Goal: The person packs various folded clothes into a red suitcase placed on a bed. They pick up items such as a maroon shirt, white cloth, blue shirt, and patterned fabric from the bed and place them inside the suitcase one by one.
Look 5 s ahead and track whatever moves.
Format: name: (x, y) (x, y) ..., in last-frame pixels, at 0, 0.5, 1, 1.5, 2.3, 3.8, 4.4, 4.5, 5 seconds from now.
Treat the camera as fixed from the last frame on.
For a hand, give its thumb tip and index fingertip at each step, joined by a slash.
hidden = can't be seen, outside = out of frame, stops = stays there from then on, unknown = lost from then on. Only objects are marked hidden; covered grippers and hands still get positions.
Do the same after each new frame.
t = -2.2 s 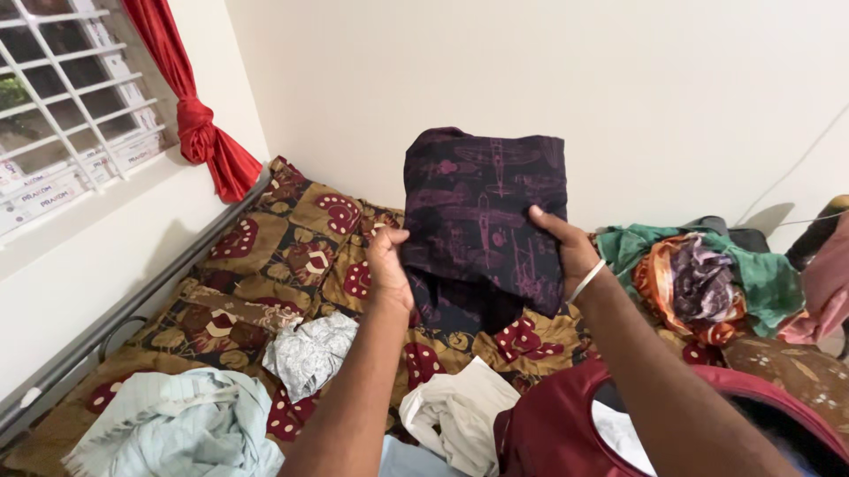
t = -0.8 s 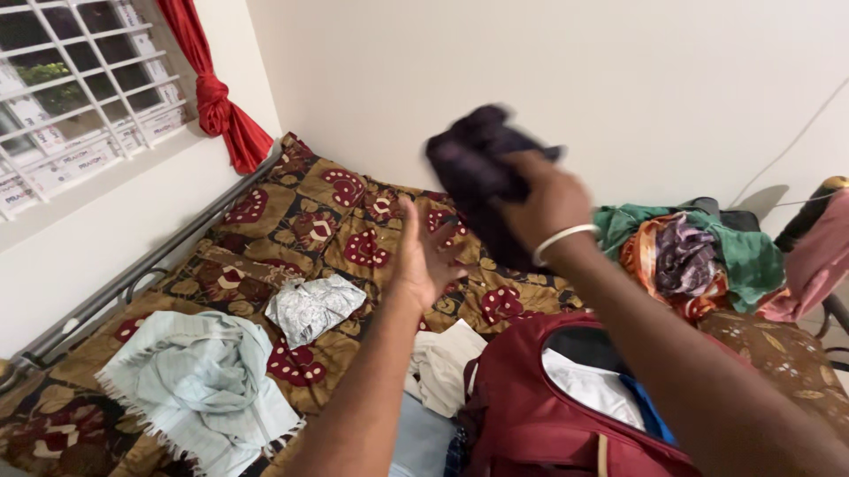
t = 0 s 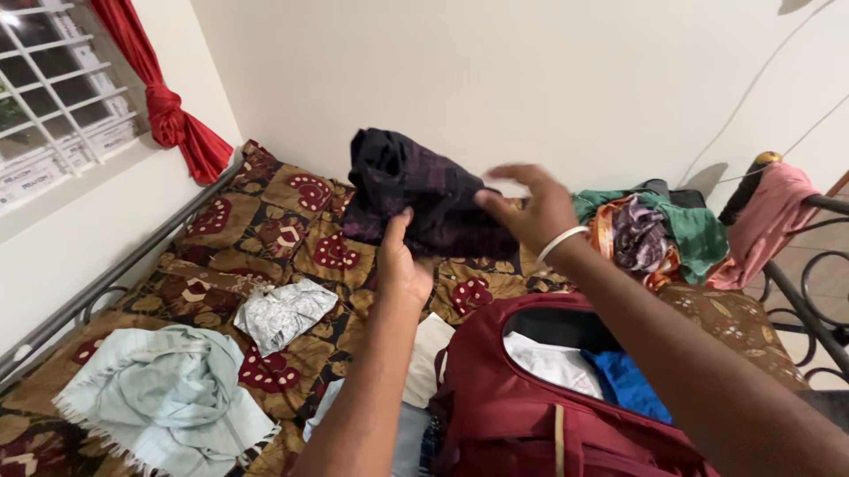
dark purple patterned shirt: (422, 199) (519, 206) (606, 319) (565, 365) (543, 395) (550, 355) (588, 372) stops
light blue folded shirt: (409, 435) (409, 435) (409, 435) (409, 435) (409, 435) (409, 435) (409, 435) (390, 462) (405, 469)
left hand: (404, 212)/(414, 202) (524, 253)/(525, 240) (579, 397)/(561, 401) (585, 403)/(556, 403) (516, 424)/(526, 373) (524, 390)/(525, 380) (366, 459)/(351, 433) (357, 461)/(333, 434) (365, 440)/(350, 442)
right hand: (478, 199)/(494, 175) (547, 228)/(544, 219) (650, 341)/(651, 321) (608, 379)/(590, 362) (587, 452)/(552, 373) (542, 393)/(528, 356) outside/(414, 437) outside/(414, 440) outside/(411, 458)

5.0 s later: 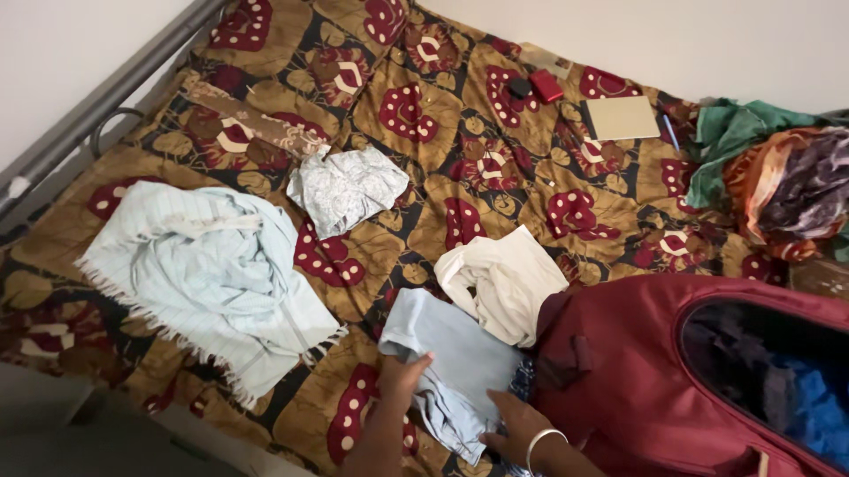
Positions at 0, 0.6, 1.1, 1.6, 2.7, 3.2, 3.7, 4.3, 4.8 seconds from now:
light blue folded shirt: (451, 367) (505, 310) (535, 276) (771, 324) outside outside outside outside (799, 420)
left hand: (433, 354)/(409, 344) (499, 370)/(490, 350) (465, 242)/(449, 222) (624, 238)/(682, 223) (787, 408)/(723, 405) outside outside outside/(771, 400) (737, 470)/(759, 394)
right hand: (483, 439)/(489, 390) (494, 306)/(488, 327) (534, 273)/(545, 245) (770, 348)/(816, 220) (806, 453)/(823, 387) outside outside/(848, 420) outside (784, 442)/(803, 374)

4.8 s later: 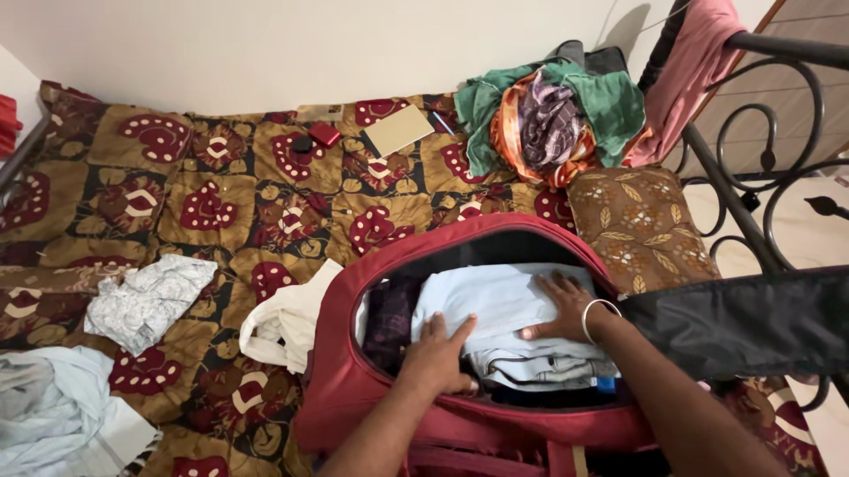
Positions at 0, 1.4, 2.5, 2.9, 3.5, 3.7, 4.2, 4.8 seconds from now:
light blue folded shirt: (507, 322) (538, 308) (551, 292) stops
white cloth: (288, 322) (288, 322) (288, 322) (308, 317) (274, 296) (217, 263) (60, 190) (313, 181)
left hand: (469, 390)/(473, 316) (447, 397)/(439, 372) (267, 352)/(249, 312) (303, 355)/(285, 317) (248, 314)/(240, 310) (188, 288)/(231, 270) (0, 215)/(55, 167) (254, 195)/(320, 176)
right hand: (526, 344)/(540, 276) (541, 378)/(527, 297) (320, 339)/(323, 297) (319, 357)/(336, 299) (275, 307)/(275, 281) (221, 288)/(219, 269) (78, 219)/(120, 139) (350, 177)/(348, 164)

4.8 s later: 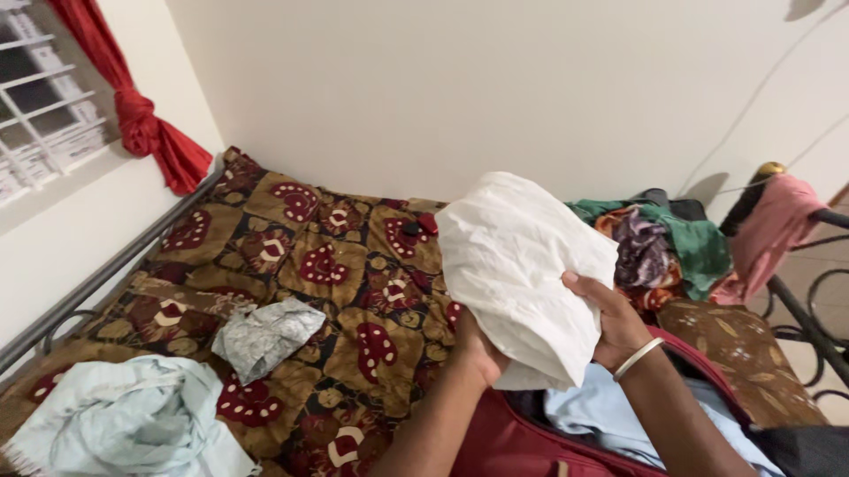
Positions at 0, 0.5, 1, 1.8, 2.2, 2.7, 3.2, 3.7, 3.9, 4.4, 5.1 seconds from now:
white cloth: (524, 276) (613, 251) (650, 342) (590, 383) (570, 400) (576, 406) (552, 407) (580, 410) stops
red suitcase: (597, 417) (597, 417) (597, 417) (597, 417) (597, 417) (597, 417) (597, 417) (597, 417) (597, 417) (597, 417) (594, 436)
left hand: (477, 277)/(521, 273) (507, 234)/(525, 245) (602, 317)/(598, 317) (561, 418)/(548, 387) (545, 415)/(561, 379) (550, 406)/(526, 391) (517, 395)/(498, 384) (581, 461)/(543, 390) (578, 467)/(541, 392) (426, 434)/(416, 405) outside
right hand: (571, 279)/(549, 268) (663, 250)/(633, 238) (709, 339)/(661, 324) (564, 440)/(557, 382) (561, 471)/(539, 434) (598, 475)/(577, 382) (546, 445)/(540, 376) outside/(633, 405) outside/(626, 401) (585, 431)/(573, 375) (565, 440)/(558, 423)

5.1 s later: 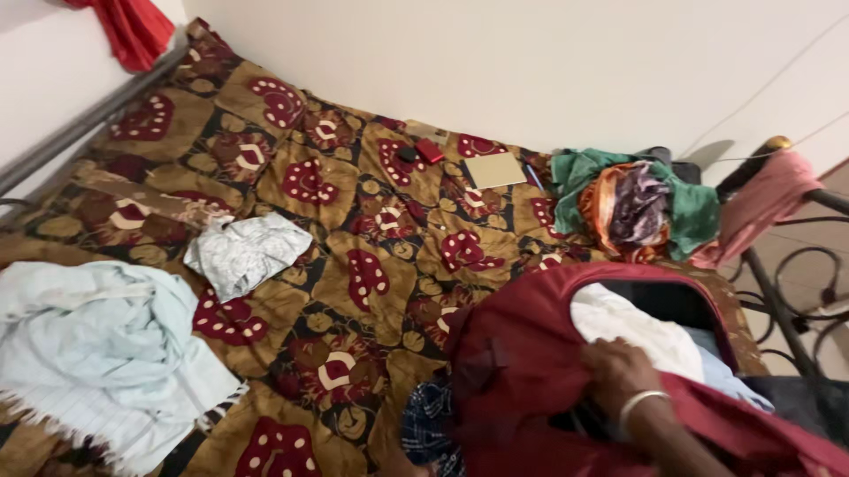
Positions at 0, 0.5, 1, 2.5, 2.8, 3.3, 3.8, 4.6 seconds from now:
blue plaid shirt: (431, 424) (440, 401) (417, 268) (749, 362) (759, 349) (766, 364) (785, 370) (698, 397)
red suitcase: (617, 378) (633, 374) (622, 391) (606, 399) stops
left hand: (431, 420)/(413, 407) (423, 383)/(416, 386) (334, 246)/(343, 247) (657, 437)/(609, 424) (710, 463)/(675, 447) (747, 431)/(708, 345) (744, 459)/(701, 369) (670, 365)/(618, 354)
right hand: (592, 380)/(588, 364) (620, 399)/(611, 372) (559, 431)/(548, 402) (711, 393)/(727, 320) (664, 393)/(660, 342) (705, 402)/(690, 382) (755, 426)/(724, 372) (652, 371)/(658, 356)

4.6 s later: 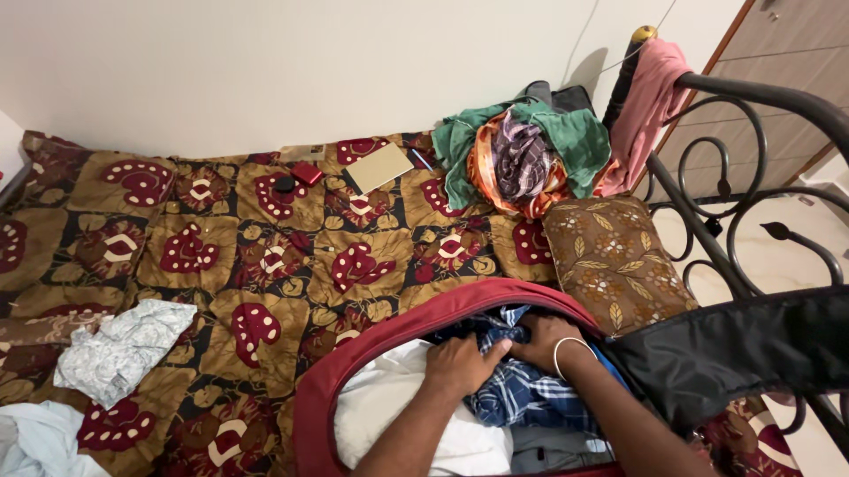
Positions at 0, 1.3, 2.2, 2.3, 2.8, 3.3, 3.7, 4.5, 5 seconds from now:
blue plaid shirt: (524, 378) (501, 377) (506, 396) (506, 394) (498, 384) (380, 377) hidden hidden hidden
grey-white patterned cloth: (122, 348) (122, 348) (122, 348) (122, 348) (122, 348) (122, 348) (122, 348) (151, 341) (124, 352)
left hand: (508, 343)/(474, 341) (524, 449)/(494, 368) (417, 414)/(410, 379) (415, 425)/(407, 387) (392, 472)/(378, 473) (181, 434)/(168, 400) (85, 382)/(70, 351) (160, 384)/(143, 386) (108, 370)/(142, 372)
right hand: (508, 348)/(524, 325) (522, 431)/(494, 332) (497, 464)/(500, 350) (501, 461)/(503, 348) (476, 457)/(471, 356) (194, 433)/(192, 367) (126, 371)/(110, 318) (168, 363)/(150, 328) (136, 347)/(140, 343)

